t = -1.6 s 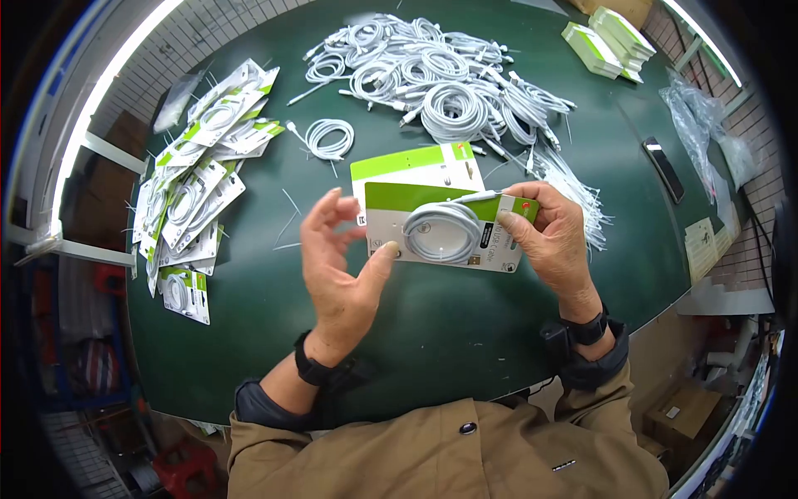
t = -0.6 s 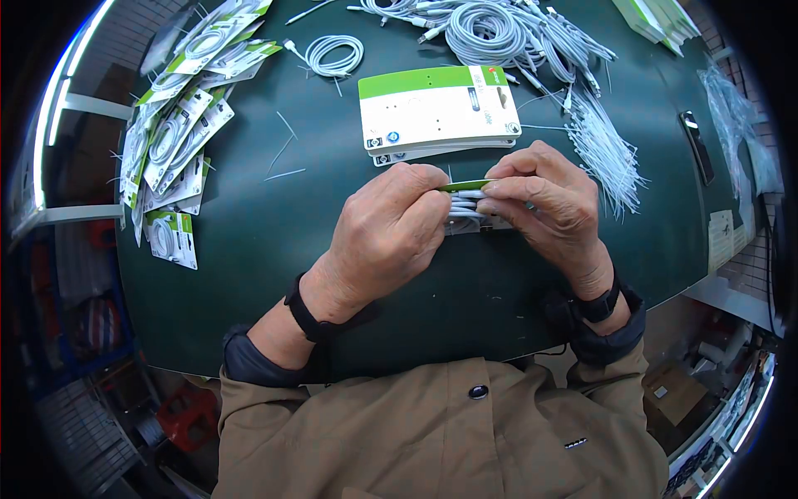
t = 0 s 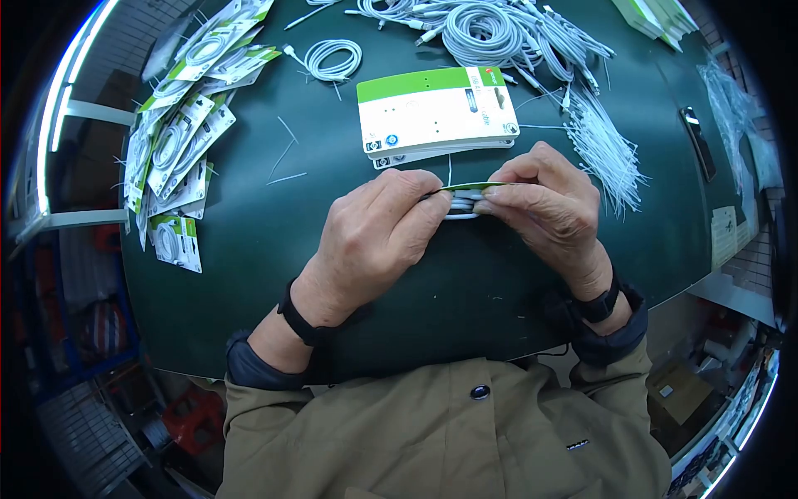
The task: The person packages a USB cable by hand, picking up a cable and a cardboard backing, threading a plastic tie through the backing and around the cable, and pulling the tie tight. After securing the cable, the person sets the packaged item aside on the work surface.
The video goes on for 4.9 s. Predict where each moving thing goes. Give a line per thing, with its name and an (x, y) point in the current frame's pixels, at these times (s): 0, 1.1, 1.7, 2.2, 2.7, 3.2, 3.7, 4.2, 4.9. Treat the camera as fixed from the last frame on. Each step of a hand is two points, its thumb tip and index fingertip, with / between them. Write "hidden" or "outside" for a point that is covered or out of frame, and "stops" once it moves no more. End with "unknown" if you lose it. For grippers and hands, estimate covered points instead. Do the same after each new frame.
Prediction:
green and white cardboard backing card: (469, 197) (480, 194) (489, 203) (515, 220) (519, 229) (526, 244) stops
coiled white USB cable: (463, 206) (459, 203) (469, 212) (498, 226) (501, 236) (506, 249) stops
white plastic zip tie: hidden hidden (549, 122) (572, 119) (554, 141) (542, 159) (512, 171) (505, 183) (500, 186)
left hand: (427, 208)/(441, 196) (424, 210)/(435, 198) (433, 215)/(446, 204) (459, 230)/(475, 221) (465, 235)/(479, 228) (474, 248)/(485, 240) stops
right hand: (484, 207)/(493, 193) (539, 134)/(545, 115) (552, 131)/(560, 126) (577, 100)/(573, 101) (555, 110)/(548, 118) (547, 120)/(537, 124) (519, 143)/(508, 145) (511, 148)/(502, 149) (504, 157)/(497, 161)

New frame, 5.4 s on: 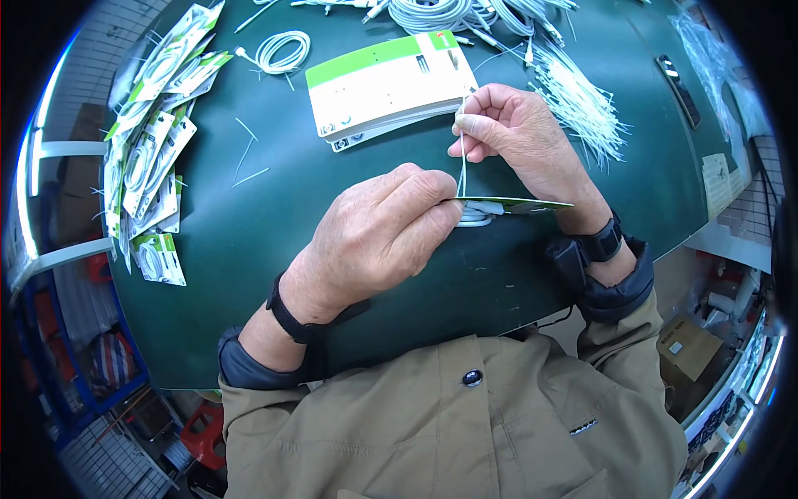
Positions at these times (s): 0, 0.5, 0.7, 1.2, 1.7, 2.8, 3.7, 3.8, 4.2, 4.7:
green and white cardboard backing card: (494, 205) (494, 204) (494, 205) (495, 208) (491, 210) (450, 211) (444, 210) (443, 209) (446, 211) (449, 212)
coiled white USB cable: (475, 215) (474, 214) (475, 215) (477, 217) (479, 217) (441, 213) (438, 209) (437, 207) (440, 209) (443, 212)
white plastic zip tie: (463, 147) (460, 147) (461, 187) (474, 231) (489, 235) (441, 138) (434, 143) (429, 144) stops
left hand: (439, 217)/(447, 207) (439, 217)/(448, 207) (438, 217)/(446, 206) (440, 219)/(445, 209) (442, 218)/(443, 216) (412, 194)/(417, 179) (414, 188)/(414, 178) (411, 187)/(411, 177) (412, 189)/(417, 177) (416, 194)/(423, 179)
right hand: (462, 118)/(459, 123) (459, 122)/(456, 130) (453, 153)/(450, 160) (464, 193)/(458, 186) (457, 181)/(457, 182) (456, 168)/(453, 132) (428, 156)/(433, 144) (425, 155)/(433, 142) (419, 144)/(430, 133) (421, 138)/(430, 128)

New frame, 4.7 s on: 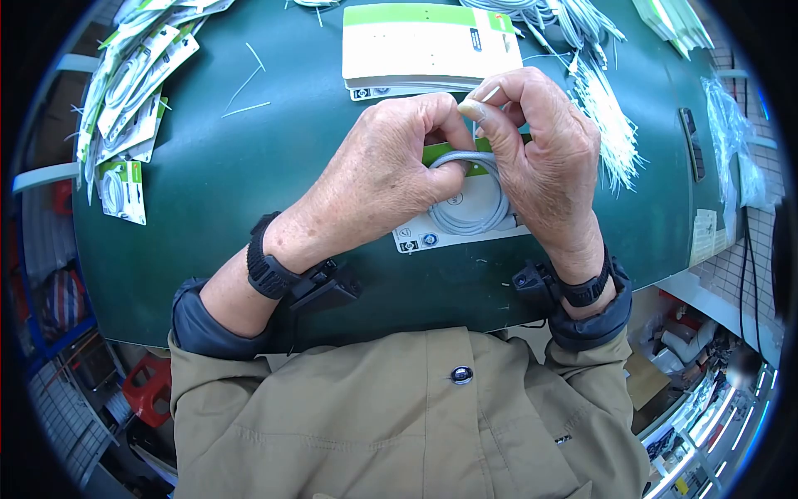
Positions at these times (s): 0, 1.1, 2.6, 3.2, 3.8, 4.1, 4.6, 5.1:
green and white cardboard backing card: (474, 195) (467, 190) (453, 174) (452, 167) (532, 213) (539, 208) (521, 211) (509, 222)
coiled white USB cable: (468, 192) (454, 188) (443, 175) (438, 170) (498, 216) (507, 211) (498, 214) (492, 219)
white plastic zip tie: (476, 112) (472, 194) (471, 146) (452, 141) (470, 145) (477, 147) (489, 151) (486, 154)
left hand: (443, 166)/(454, 152) (447, 156)/(456, 146) (423, 139)/(444, 127) (419, 135)/(440, 127) (446, 197)/(493, 185) (453, 191)/(494, 190) (449, 203)/(502, 198) (466, 223)/(497, 194)
right hand: (471, 108)/(489, 101) (478, 196)/(461, 175) (480, 175)/(484, 168) (475, 169)/(475, 158) (496, 153)/(476, 166) (495, 162)/(495, 172) (491, 122)/(486, 138) (487, 119)/(481, 133)

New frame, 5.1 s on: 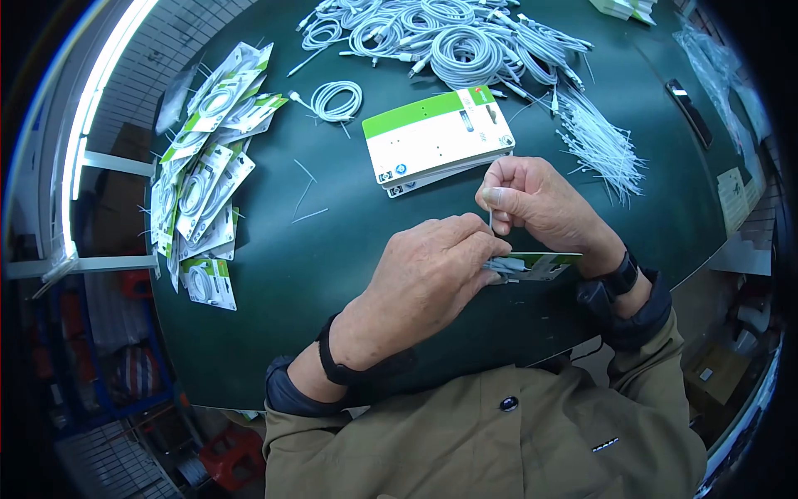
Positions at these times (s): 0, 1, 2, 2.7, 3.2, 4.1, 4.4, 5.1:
green and white cardboard backing card: (516, 267) (355, 53) (375, 61) (405, 118) (408, 111) (457, 154) (460, 159) (482, 169)
coiled white USB cable: (503, 268) (361, 91) (373, 112) (385, 148) (391, 163) (455, 186) (458, 197) (473, 204)
left hand: (486, 276)/(500, 249) (340, 101)/(295, 67) (352, 112)/(320, 71) (357, 142)/(347, 107) (370, 155)/(350, 107) (449, 164)/(448, 131) (459, 166)/(462, 148) (473, 182)/(473, 161)
right hand: (484, 192)/(484, 203) (366, 325)/(363, 272) (368, 325)/(357, 242) (450, 191)/(459, 183) (474, 161)/(461, 139) (469, 169)/(457, 145) (468, 174)/(458, 150) (505, 139)/(486, 129)

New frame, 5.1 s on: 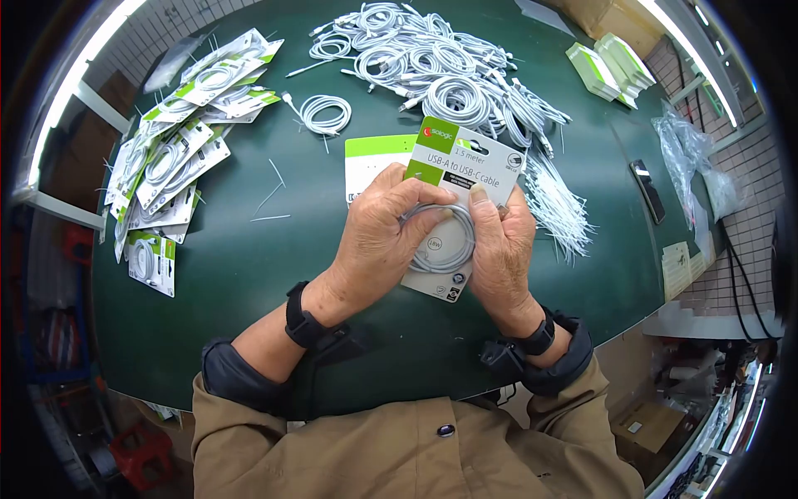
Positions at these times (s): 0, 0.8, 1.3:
green and white cardboard backing card: (454, 207) (470, 201) (454, 209)
coiled white USB cable: (439, 237) (458, 221) (452, 232)
left hand: (443, 217)/(449, 197) (432, 229)/(458, 194) (421, 269)/(442, 252)
right hand: (481, 185)/(465, 173) (489, 169)/(478, 156) (471, 181)/(459, 169)

